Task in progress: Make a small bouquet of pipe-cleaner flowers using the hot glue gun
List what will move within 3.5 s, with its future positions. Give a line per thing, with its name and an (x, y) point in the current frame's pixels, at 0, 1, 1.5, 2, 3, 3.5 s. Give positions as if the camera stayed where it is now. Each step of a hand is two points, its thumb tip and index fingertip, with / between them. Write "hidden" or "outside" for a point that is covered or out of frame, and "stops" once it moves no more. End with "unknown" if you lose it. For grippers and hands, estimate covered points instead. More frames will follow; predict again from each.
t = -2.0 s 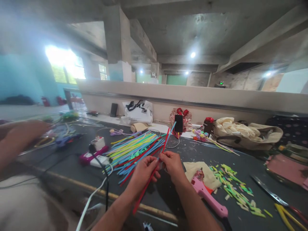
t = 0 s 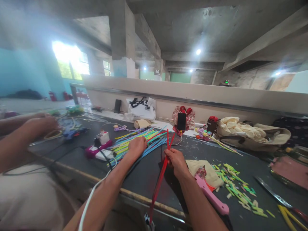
bunch of red pipe cleaners: (163, 169) (163, 165) (163, 165) (157, 165) (156, 182) (153, 184)
left hand: (148, 143)/(146, 141) (169, 158)/(166, 161) (169, 147)/(170, 148) (158, 139)/(159, 139) (167, 166)/(172, 178) (165, 164)/(167, 176)
right hand: (165, 150)/(164, 150) (170, 145)/(168, 149) (166, 146)/(165, 151) (159, 154)/(159, 159) (170, 148)/(168, 146) (163, 154)/(161, 155)

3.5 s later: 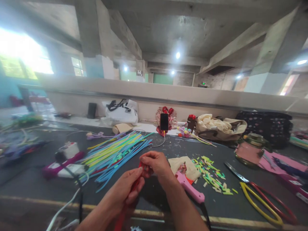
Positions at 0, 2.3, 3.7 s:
bunch of red pipe cleaners: (131, 192) (140, 210) (148, 204)
left hand: (144, 168)/(146, 180) (153, 192)/(151, 208) (157, 198)/(155, 212)
right hand: (142, 158)/(141, 159) (152, 189)/(150, 184) (167, 178)/(164, 180)

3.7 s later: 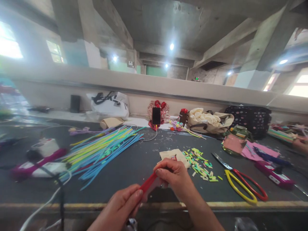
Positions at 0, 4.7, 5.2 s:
bunch of red pipe cleaners: (136, 198) (125, 195) (130, 189)
scissors with yellow and red handles: (234, 175) (164, 174) hidden
left hand: (145, 191)/(144, 205) (144, 162)/(145, 169) (146, 164)/(148, 171)
right hand: (156, 172)/(153, 174) (165, 181)/(163, 183) unknown

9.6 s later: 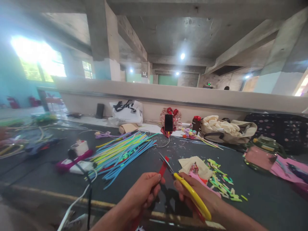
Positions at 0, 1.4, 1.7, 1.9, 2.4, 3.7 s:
bunch of red pipe cleaners: (151, 194) (150, 197) (148, 197) (147, 196) (148, 200) (151, 201)
scissors with yellow and red handles: (180, 180) (181, 169) (186, 176) (183, 177) (178, 177) (177, 173)
left hand: (162, 174)/(164, 184) (164, 170)/(165, 172) (161, 169)/(163, 173) (160, 168)/(162, 173) (166, 169)/(164, 176) (165, 172)/(166, 172)
right hand: (175, 183)/(176, 188) (174, 169)/(177, 176) (179, 172)/(180, 187) (177, 175)/(178, 187) (173, 174)/(172, 187) (172, 180)/(177, 186)

